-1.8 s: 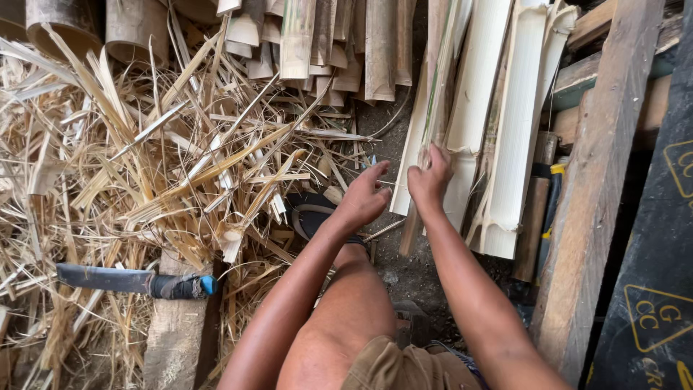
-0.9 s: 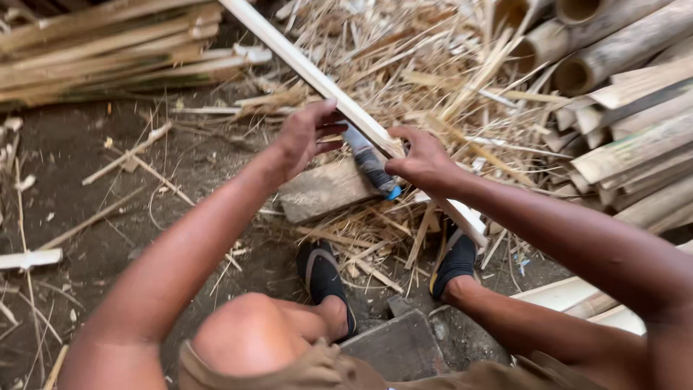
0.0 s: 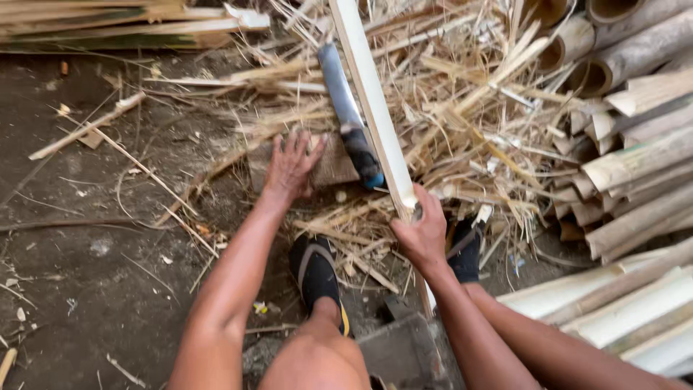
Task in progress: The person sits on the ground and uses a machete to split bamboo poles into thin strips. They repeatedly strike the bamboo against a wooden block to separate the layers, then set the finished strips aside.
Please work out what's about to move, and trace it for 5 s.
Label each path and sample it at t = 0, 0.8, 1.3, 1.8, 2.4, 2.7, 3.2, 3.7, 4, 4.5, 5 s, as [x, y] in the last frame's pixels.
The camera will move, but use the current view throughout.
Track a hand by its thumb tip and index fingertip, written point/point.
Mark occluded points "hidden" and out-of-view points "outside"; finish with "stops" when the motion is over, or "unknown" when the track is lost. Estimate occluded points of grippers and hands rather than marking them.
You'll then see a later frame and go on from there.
split bamboo slat: [375, 114] [450, 130] [436, 115] [251, 67] [89, 51] [87, 52] [9, 200] [129, 257] [119, 277] [86, 271] [77, 310]
machete with black and blue handle: [349, 117] [349, 117] [349, 117] [349, 117] [324, 99] [318, 75] [295, 219] [324, 258] [309, 270] [283, 275] [278, 251]
wooden chopping block: [323, 160] [317, 181] stops
left hand: [310, 187]/[324, 128] [365, 248]/[359, 194] [388, 234]/[405, 192] [262, 93]/[263, 34] [218, 102]/[196, 72] [222, 94]/[153, 34] unknown
right hand: [398, 213]/[412, 179] [431, 194]/[454, 162] [421, 187]/[449, 150] [297, 164]/[317, 120] [330, 156]/[347, 119] [327, 142]/[335, 129] [328, 239]/[344, 216] [335, 258]/[349, 232] [325, 257]/[347, 237] [314, 264]/[335, 247] [317, 256]/[335, 242]

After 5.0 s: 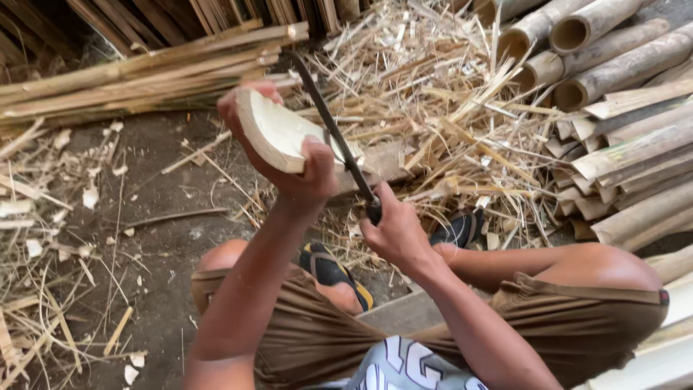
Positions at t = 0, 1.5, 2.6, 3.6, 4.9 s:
split bamboo slat: [290, 136] [266, 105] [263, 87] [272, 68] [283, 80]
machete with black and blue handle: [344, 152] [348, 151] [351, 152] [357, 167] [359, 160]
left hand: [315, 129]/[277, 100] [295, 108]/[202, 59] [295, 68]/[208, 25] [307, 62]/[224, 11] [300, 69]/[218, 29]
right hand: [363, 215]/[375, 207] [367, 200]/[373, 184] [358, 198]/[369, 187] [364, 193]/[375, 184] [373, 193]/[382, 189]

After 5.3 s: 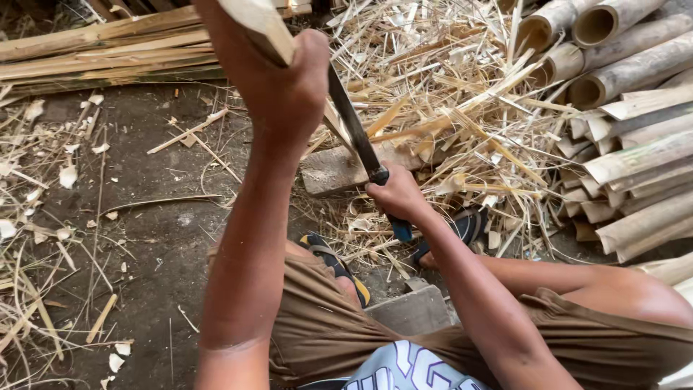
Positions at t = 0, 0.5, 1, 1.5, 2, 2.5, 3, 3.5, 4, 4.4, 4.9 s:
split bamboo slat: [276, 43] [266, 35] [258, 71] [245, 75] [247, 76] [250, 87] [249, 132] [226, 115] [225, 116] [233, 119] [305, 171]
machete with black and blue handle: [361, 143] [353, 149] [308, 114] [357, 155] [374, 172] [352, 158] [354, 180] [335, 180] [343, 184] [372, 180] [338, 106]
left hand: [305, 38]/outside [291, 17]/outside [227, 29]/outside [227, 39]/outside [233, 60]/outside [244, 71]/[180, 5] [244, 125]/[159, 76] [191, 97]/[95, 43] [194, 110]/[95, 48] [210, 98]/[124, 43] [357, 207]/[328, 172]
right hand: [370, 185]/[373, 177] [370, 189]/[376, 173] [341, 183]/[351, 175] [367, 193]/[373, 196] [377, 212]/[380, 210] [364, 204]/[374, 193] [365, 220]/[373, 209] [346, 213]/[355, 204] [360, 223]/[366, 210] [378, 214]/[383, 209] [370, 204]/[379, 184]

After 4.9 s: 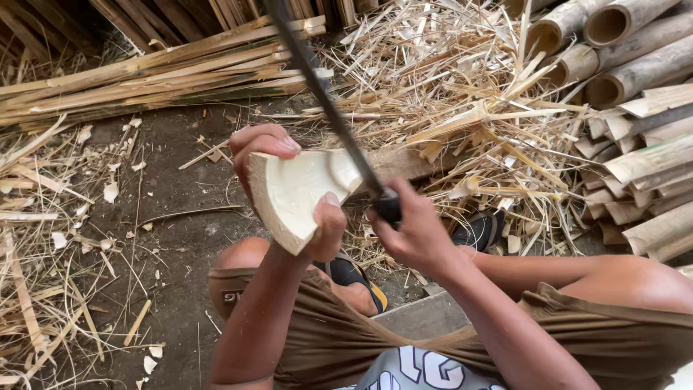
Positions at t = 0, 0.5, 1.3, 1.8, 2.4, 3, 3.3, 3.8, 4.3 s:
split bamboo slat: [303, 186] [301, 190] [298, 187] [273, 174] [262, 174] [272, 161] [249, 163] [259, 143] [280, 124]
machete with black and blue handle: [338, 125] [338, 155] [327, 131] [337, 159] [313, 154] [306, 150] [321, 150] [343, 160] [365, 122]
left hand: [352, 216]/[323, 186] [345, 218]/[326, 198] [320, 198]/[315, 194] [301, 184]/[302, 187] [295, 189]/[298, 186] [287, 162]/[236, 120] [268, 176]/[270, 183] [276, 139]/[226, 90] [309, 123]/[253, 69]
right hand: [372, 214]/[380, 194] [367, 218]/[377, 207] [378, 234]/[389, 215] [372, 229]/[375, 217] [363, 234]/[367, 222] [364, 231]/[365, 214] [360, 233]/[365, 222] [366, 229]/[374, 219] [378, 205]/[388, 202]

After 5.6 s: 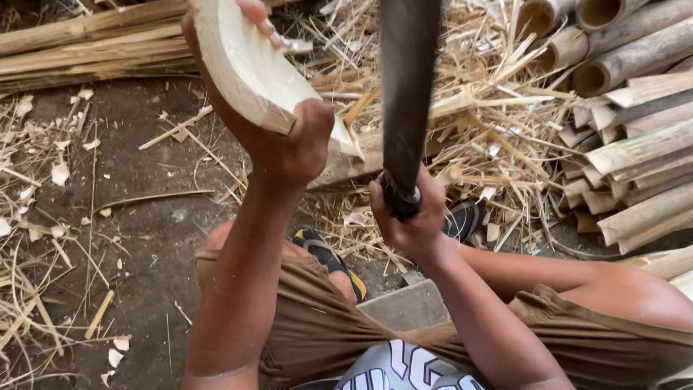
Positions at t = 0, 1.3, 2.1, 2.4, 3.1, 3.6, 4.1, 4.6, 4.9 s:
split bamboo slat: [271, 87] [258, 107] [221, 105] [223, 101] [226, 123] [204, 124] [199, 120] [187, 123] [185, 131]
machete with black and blue handle: [406, 108] [365, 161] [365, 167] [377, 155] [352, 143] [318, 157] [291, 132] [344, 165] [370, 168]
left hand: [309, 106]/[209, 29] [281, 107]/[193, 36] [190, 87]/[146, 34] [167, 85]/[174, 27] [187, 133]/[234, 99] [159, 131]/[197, 99] [119, 119]/[155, 83] [111, 111]/[152, 79] [108, 115]/[139, 85]
right hand: [375, 195]/[385, 186] [363, 194]/[379, 191] [377, 210]/[384, 203] [386, 196]/[392, 194] [373, 184]/[378, 207] [360, 222]/[360, 220] [351, 206]/[355, 202] [361, 197]/[367, 204] [380, 191]/[390, 203]

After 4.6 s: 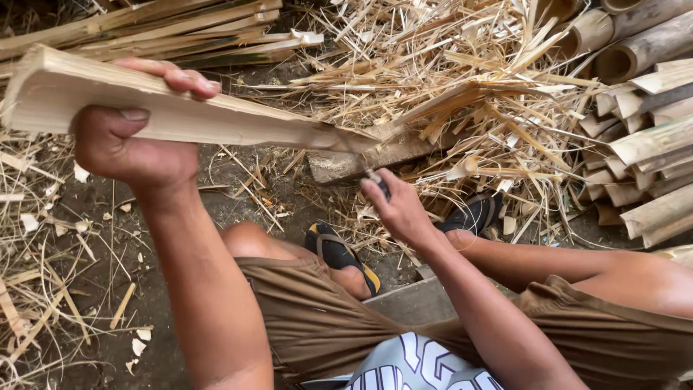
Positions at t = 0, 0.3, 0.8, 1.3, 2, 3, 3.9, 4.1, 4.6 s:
split bamboo slat: [195, 113] [194, 121] [202, 118] [202, 116] [198, 116] [206, 86] [214, 71] [211, 67] hidden
machete with black and blue handle: [355, 155] [382, 158] [344, 137] [388, 159] [349, 159] [348, 143] [332, 134] [317, 131] [346, 128]
left hand: [122, 101]/[160, 69] [120, 105]/[149, 75] [136, 106]/[160, 68] [125, 100]/[133, 63] [131, 106]/[160, 71] [224, 69]/[151, 29] [231, 48]/[105, 52] [223, 40]/[110, 36] unknown
right hand: [371, 187]/[378, 195] [392, 181]/[403, 194] [356, 181]/[367, 193] [392, 178]/[399, 196] [369, 199]/[383, 206] [369, 194]/[375, 210] [349, 192]/[357, 205] [362, 211]/[366, 215] [364, 184]/[366, 195]

